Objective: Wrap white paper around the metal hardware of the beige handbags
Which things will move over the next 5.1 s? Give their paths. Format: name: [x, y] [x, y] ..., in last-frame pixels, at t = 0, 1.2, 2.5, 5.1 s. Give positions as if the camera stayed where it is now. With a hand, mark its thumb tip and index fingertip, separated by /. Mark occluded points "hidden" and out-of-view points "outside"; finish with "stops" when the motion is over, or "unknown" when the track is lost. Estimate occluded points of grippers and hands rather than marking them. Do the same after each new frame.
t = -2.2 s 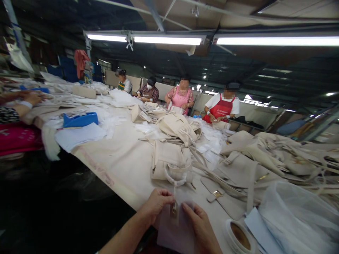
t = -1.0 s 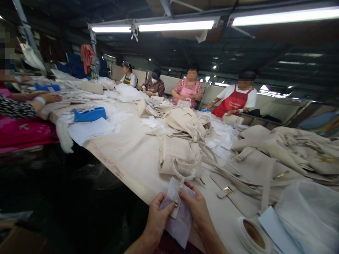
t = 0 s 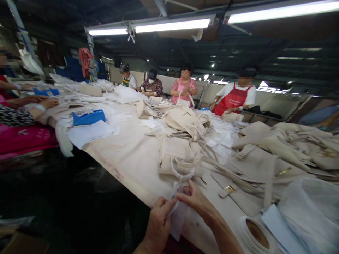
white wrapping paper sheet: [178, 212] [178, 209] [187, 210] [180, 209]
left hand: [168, 214]/[179, 202] [171, 208]/[173, 196] [188, 206]/[185, 201] [187, 199]/[186, 201]
right hand: [176, 192]/[178, 183] [177, 184]/[176, 177] [192, 211]/[190, 213] [195, 210]/[191, 199]

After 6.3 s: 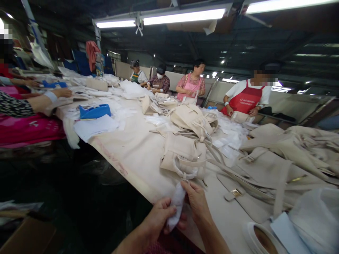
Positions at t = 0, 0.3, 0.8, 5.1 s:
white wrapping paper sheet: [176, 205] [178, 205] [180, 195] hidden
left hand: [180, 209]/[181, 212] [174, 198]/[179, 198] [181, 191]/[184, 190] unknown

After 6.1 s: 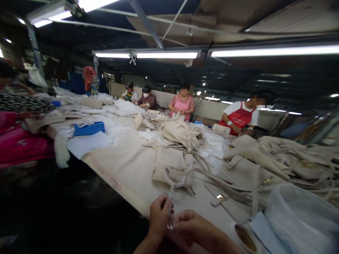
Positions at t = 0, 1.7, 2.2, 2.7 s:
white wrapping paper sheet: [171, 214] hidden hidden [165, 205]

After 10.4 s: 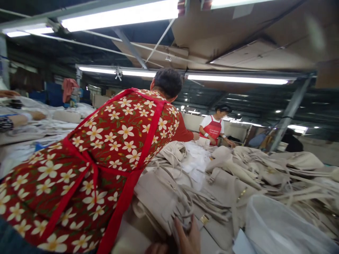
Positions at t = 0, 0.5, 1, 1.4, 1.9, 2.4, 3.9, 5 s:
beige handbag: [160, 199] [160, 199] [155, 201] [165, 203] [168, 212] [169, 211] [173, 209] [175, 208]
right hand: [185, 219]/[188, 213] [176, 199]/[179, 194] [171, 191]/[166, 180] [167, 210]/[166, 205] [174, 216]/[176, 203] [176, 214]/[178, 198] outside [313, 235]/[298, 231]

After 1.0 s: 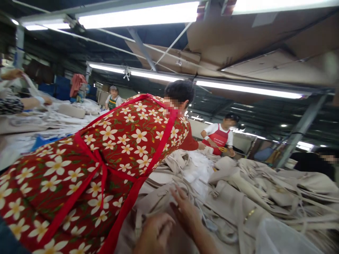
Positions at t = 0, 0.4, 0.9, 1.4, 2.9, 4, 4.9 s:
beige handbag: [156, 212] [167, 214] [169, 225] [170, 224] [174, 222] [177, 221] [177, 219]
left hand: [170, 223]/[176, 229] [163, 194]/[164, 197] unknown
right hand: [174, 202]/[169, 189] [168, 223]/[166, 217] [174, 230]/[177, 216] [178, 228]/[181, 210] outside outside outside

